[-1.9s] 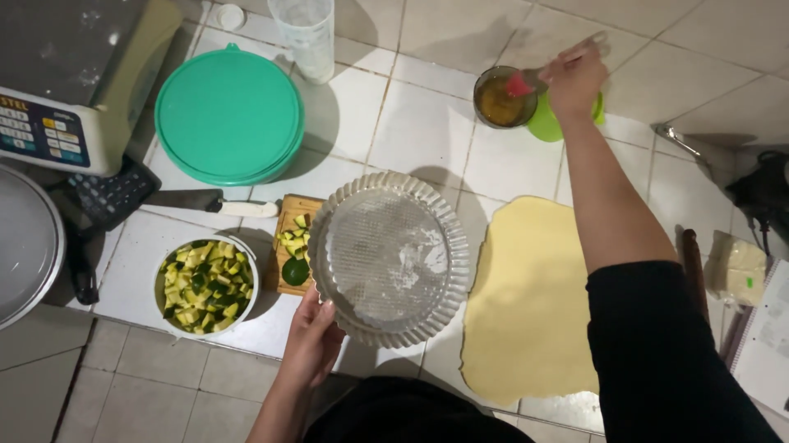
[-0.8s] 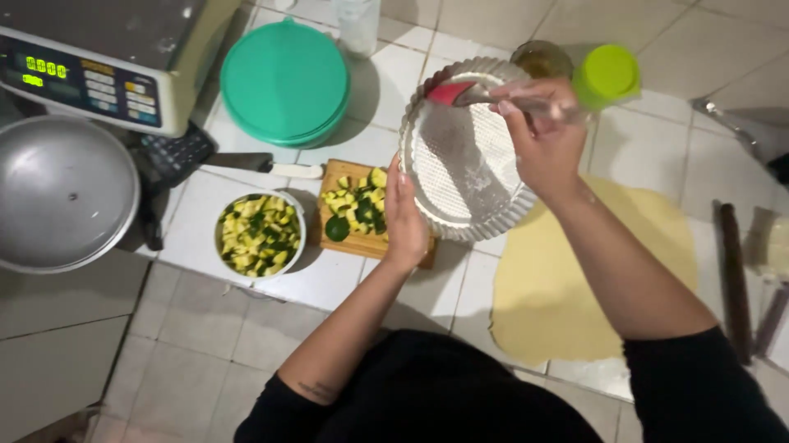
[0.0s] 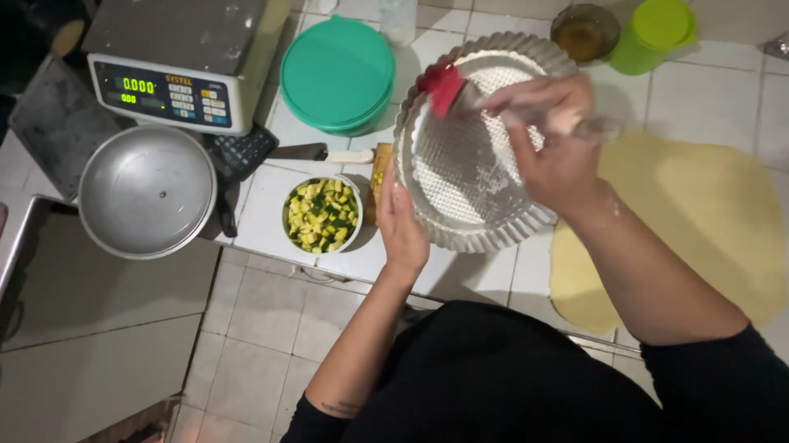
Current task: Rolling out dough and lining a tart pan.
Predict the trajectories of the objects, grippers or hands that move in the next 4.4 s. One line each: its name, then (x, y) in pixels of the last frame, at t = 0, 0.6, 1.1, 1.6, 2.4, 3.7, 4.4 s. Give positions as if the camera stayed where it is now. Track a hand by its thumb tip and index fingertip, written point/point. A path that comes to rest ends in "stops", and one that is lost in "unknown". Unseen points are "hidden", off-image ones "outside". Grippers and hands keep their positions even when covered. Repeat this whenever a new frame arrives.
fluted metal tart pan: (486, 143) (504, 161) (487, 149) (467, 148) (455, 152) (453, 155) (467, 158)
red silicone pastry brush: (478, 101) (451, 183) (438, 227) (425, 212) (514, 221) (519, 222) (539, 228)
left hand: (397, 186)/(399, 156) (395, 197)/(406, 169) (378, 193)/(390, 165) (365, 196)/(375, 170) (352, 196)/(363, 169) (370, 210)/(372, 185) (371, 208)/(376, 184)
right hand: (504, 116)/(528, 100) (470, 195)/(473, 182) (478, 247)/(476, 228) (448, 230)/(442, 224) (542, 234)/(517, 224) (522, 204)/(543, 200) (575, 214)/(580, 207)

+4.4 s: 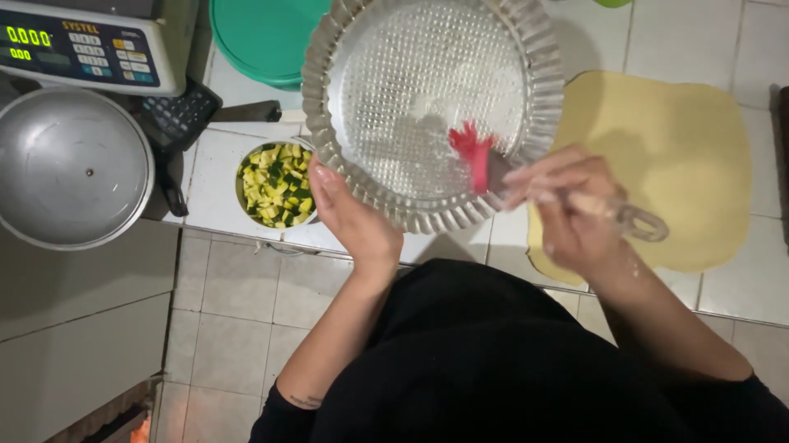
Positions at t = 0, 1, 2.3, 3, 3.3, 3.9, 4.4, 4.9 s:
fluted metal tart pan: (432, 101) (456, 109) (446, 75) (465, 95) (461, 107) (454, 125) (437, 109) (480, 108)
red silicone pastry brush: (518, 182) (477, 142) outside (513, 97) (437, 195) (456, 135) (479, 178) (436, 206)
left hand: (323, 173)/(327, 141) (355, 167)/(363, 147) (372, 106)/(382, 103) (367, 153)/(371, 126) (357, 176)/(357, 140) (354, 199)/(346, 156) (324, 213)/(313, 158) (330, 199)/(335, 148)
right hand: (559, 163)/(565, 154) (491, 150)/(490, 155) outside (536, 120)/(535, 118) (484, 199)/(480, 205) (517, 187)/(500, 175) (540, 191)/(535, 190) (470, 191)/(467, 188)

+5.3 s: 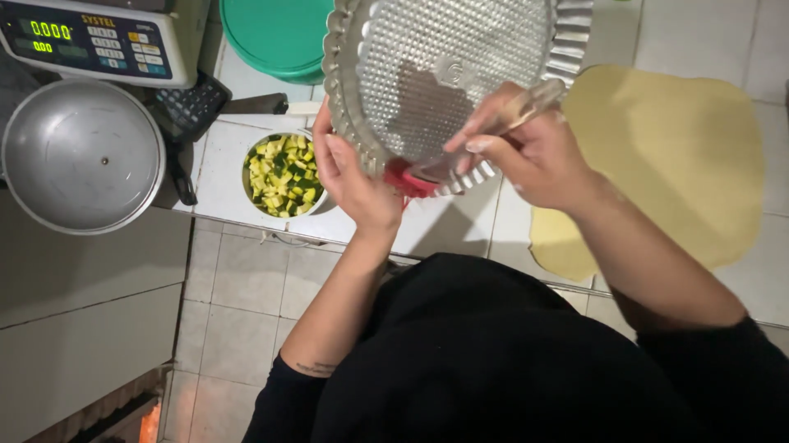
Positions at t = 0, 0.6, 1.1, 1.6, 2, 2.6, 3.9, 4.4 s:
fluted metal tart pan: (456, 64) (435, 72) (432, 74) (443, 88) (333, 129) (291, 143) (319, 133) (323, 138)
red silicone pastry brush: (450, 160) (513, 110) (523, 61) (507, 15) outside outside outside outside
left hand: (329, 138)/(343, 102) (342, 150)/(333, 102) (349, 118)/(335, 76) (358, 117)/(348, 79) (255, 180)/(252, 160) (216, 181)/(224, 173) (241, 163)/(246, 157) (245, 169)/(249, 160)
right hand: (475, 140)/(472, 133) (508, 119)/(519, 114) (535, 105)/(530, 94) (509, 58)/(516, 48) outside outside outside outside

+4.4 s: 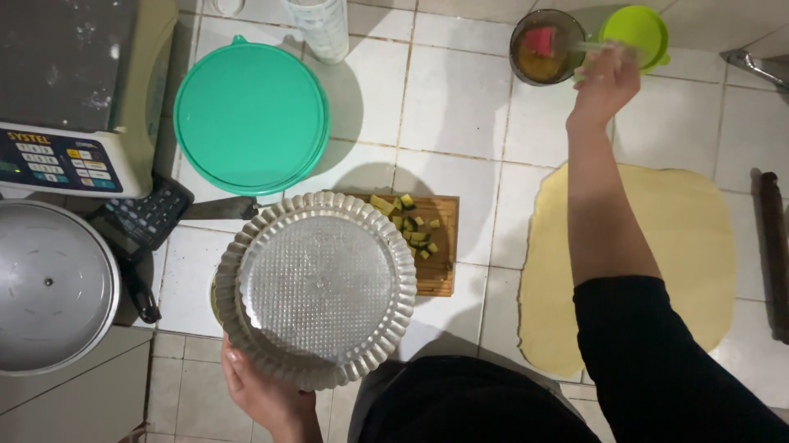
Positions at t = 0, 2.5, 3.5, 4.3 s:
fluted metal tart pan: (316, 290) (288, 248) (183, 302) (110, 389)
left hand: (228, 352)/(230, 325) (209, 312)/(214, 285) (114, 410)/(109, 370) outside
right hand: (610, 48)/(605, 47) (239, 103)/(233, 98) (141, 252)/(85, 200) (113, 275)/(119, 273)

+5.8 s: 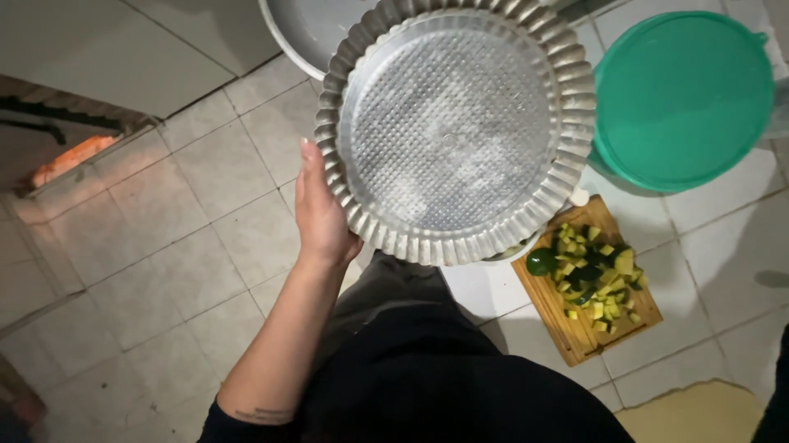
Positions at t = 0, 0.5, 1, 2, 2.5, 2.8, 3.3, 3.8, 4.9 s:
fluted metal tart pan: (455, 123) (455, 141) (531, 130) (617, 114) (582, 152) (561, 155) (528, 180) (549, 200) (517, 425)
left hand: (301, 145)/(352, 127) (304, 152)/(358, 136) (433, 121)/(464, 114) (521, 89)/(552, 85) (436, 104)/(462, 89) (407, 120)/(437, 110) (417, 201)/(442, 170) (331, 204)/(390, 159) (511, 414)/(514, 401)

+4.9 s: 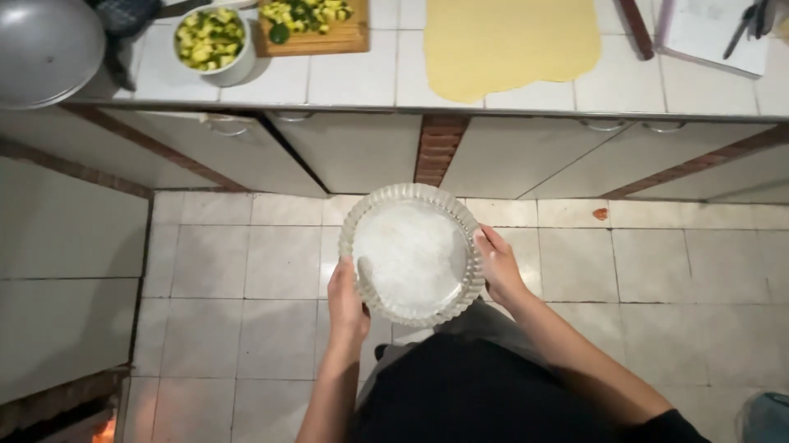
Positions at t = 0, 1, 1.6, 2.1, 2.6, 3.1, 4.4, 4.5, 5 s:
fluted metal tart pan: (412, 255) (718, 52) (734, 55) (748, 51) stops
dark wooden rolling pin: (635, 25) (635, 25) (635, 25) outside outside outside outside hidden hidden
rolled-out dough sheet: (510, 39) (510, 39) (510, 39) (510, 39) (510, 39) (516, 160) (517, 171) (518, 172) (514, 180)
left hand: (339, 262)/(354, 252) (508, 28)/(505, 43) (520, 21)/(513, 30) (504, 37)/(490, 25) outside outside outside outside (528, 10)/outside
right hand: (477, 234)/(469, 228) (766, 84)/(759, 81) (779, 72)/outside (676, 36)/(685, 14) (614, 0)/outside outside outside outside (591, 16)/outside

